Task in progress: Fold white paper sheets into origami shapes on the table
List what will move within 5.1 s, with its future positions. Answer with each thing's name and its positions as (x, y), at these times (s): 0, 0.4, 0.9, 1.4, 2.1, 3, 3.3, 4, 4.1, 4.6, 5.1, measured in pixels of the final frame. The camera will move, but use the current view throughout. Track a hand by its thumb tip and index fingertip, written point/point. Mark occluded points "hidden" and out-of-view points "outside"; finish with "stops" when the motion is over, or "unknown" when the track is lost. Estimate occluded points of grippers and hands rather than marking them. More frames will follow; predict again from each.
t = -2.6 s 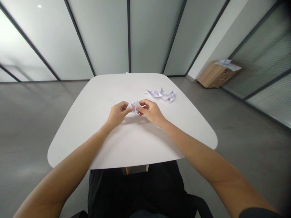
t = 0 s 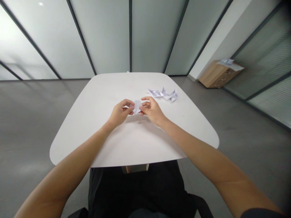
left hand: (135, 107)/(133, 105) (137, 112)/(134, 108) (138, 116)/(136, 107) (131, 112)/(137, 102) (128, 107)/(133, 100) (130, 112)/(134, 105) (129, 111)/(134, 104) (133, 112)/(135, 102) (135, 114)/(135, 101) (134, 109)/(133, 105) (133, 111)/(134, 105)
right hand: (139, 107)/(142, 101) (137, 108)/(139, 104) (137, 106)/(137, 104) (135, 110)/(135, 102) (136, 103)/(134, 107) (135, 106)/(133, 109) (136, 104)/(134, 109) (136, 110)/(137, 108) (135, 111)/(137, 109) (135, 109)/(136, 107) (139, 106)/(140, 106)

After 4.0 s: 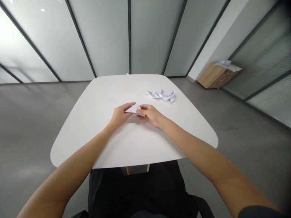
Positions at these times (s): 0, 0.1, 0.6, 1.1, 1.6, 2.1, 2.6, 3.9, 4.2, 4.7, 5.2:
white folded origami paper: (134, 109) (134, 110) (135, 109) (136, 110) (137, 109) (135, 111) (136, 110) (131, 104) (130, 106) (130, 112) (136, 106)
left hand: (132, 113)/(135, 104) (135, 115)/(135, 102) (134, 110)/(133, 107) (133, 112)/(134, 107) (135, 115)/(133, 106) (131, 111)/(130, 109) (132, 113)/(133, 112) (121, 99)/(119, 102) (122, 100)/(120, 101) (126, 104)/(125, 104) (136, 112)/(133, 104)
right hand: (135, 111)/(136, 110) (135, 112)/(136, 110) (135, 110)/(136, 108) (139, 107)/(140, 107) (141, 104)/(141, 104) (140, 106)/(139, 105) (139, 114)/(134, 108) (144, 101)/(143, 101) (141, 105)/(140, 102) (136, 122)/(134, 114) (137, 108)/(140, 104)

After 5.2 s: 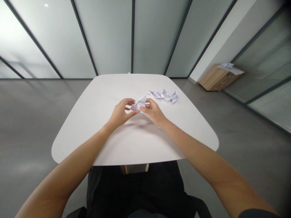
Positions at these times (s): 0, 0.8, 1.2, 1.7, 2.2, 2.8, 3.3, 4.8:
left hand: (138, 111)/(135, 103) (136, 108)/(134, 107) (136, 109)/(134, 105) (136, 108)/(141, 106) (138, 114)/(140, 105) (139, 117)/(132, 106) (136, 112)/(137, 104) (133, 108)/(133, 101)
right hand: (140, 107)/(142, 104) (141, 107)/(145, 93) (146, 105)/(148, 88) (144, 104)/(147, 92) (147, 101)/(146, 105) (144, 102)/(146, 104) (143, 102)/(141, 101) (140, 105)/(140, 101)

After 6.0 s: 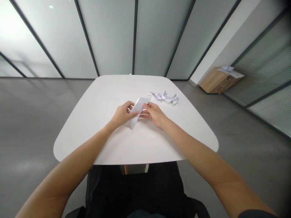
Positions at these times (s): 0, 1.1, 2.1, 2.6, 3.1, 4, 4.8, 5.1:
left hand: (138, 113)/(135, 108) (135, 111)/(139, 106) (136, 111)/(138, 109) (134, 111)/(137, 107) (132, 102)/(137, 101) (138, 112)/(137, 110) (133, 107)/(133, 107) (134, 106)/(133, 107)
right hand: (142, 104)/(142, 106) (141, 110)/(138, 105) (142, 113)/(141, 109) (143, 108)/(141, 104) (143, 104)/(140, 105) (140, 112)/(141, 107) (143, 108)/(141, 105) (141, 109)/(140, 109)

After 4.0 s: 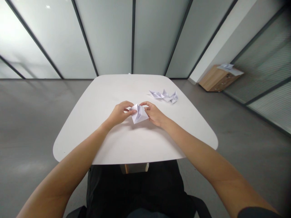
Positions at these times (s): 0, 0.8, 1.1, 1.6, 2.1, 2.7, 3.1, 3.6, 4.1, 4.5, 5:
white folded origami paper: (139, 113) (136, 107) (135, 108) (137, 111) (139, 110) (138, 107) (137, 107) (138, 109) (137, 111) (137, 115) (134, 108)
left hand: (136, 111)/(136, 110) (131, 106)/(131, 107) (133, 105)/(132, 106) (137, 113)/(134, 113) (137, 108)/(135, 104) (137, 108)/(136, 103) (134, 107)/(131, 102) (136, 110)/(133, 104) (137, 111)/(135, 111) (139, 113)/(138, 113) (132, 105)/(131, 103)
right hand: (139, 111)/(140, 106) (142, 107)/(140, 104) (140, 109)/(138, 108) (141, 107)/(140, 108) (142, 104)/(139, 100) (139, 108)/(139, 103) (138, 108)/(137, 107) (140, 108)/(141, 109) (138, 110)/(140, 111) (141, 111)/(143, 113) (139, 110)/(138, 107)

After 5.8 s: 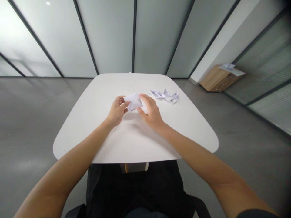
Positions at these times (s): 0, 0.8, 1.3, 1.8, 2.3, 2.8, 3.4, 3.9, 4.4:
white folded origami paper: (134, 102) (139, 107) (139, 109) (134, 104) (134, 106) (138, 104) (137, 102) (136, 101) (137, 105)
left hand: (132, 101)/(127, 99) (136, 105)/(135, 100) (135, 110)/(135, 107) (132, 108)/(132, 102) (132, 108)/(134, 103) (136, 106)/(134, 101) (131, 103)/(132, 99) (133, 104)/(132, 97) (130, 100)/(133, 103)
right hand: (138, 109)/(138, 96) (141, 106)/(142, 100) (144, 100)/(141, 104) (137, 112)/(136, 102) (140, 110)/(136, 102) (144, 104)/(140, 98) (144, 103)/(140, 99) (142, 106)/(141, 98) (146, 100)/(143, 101)

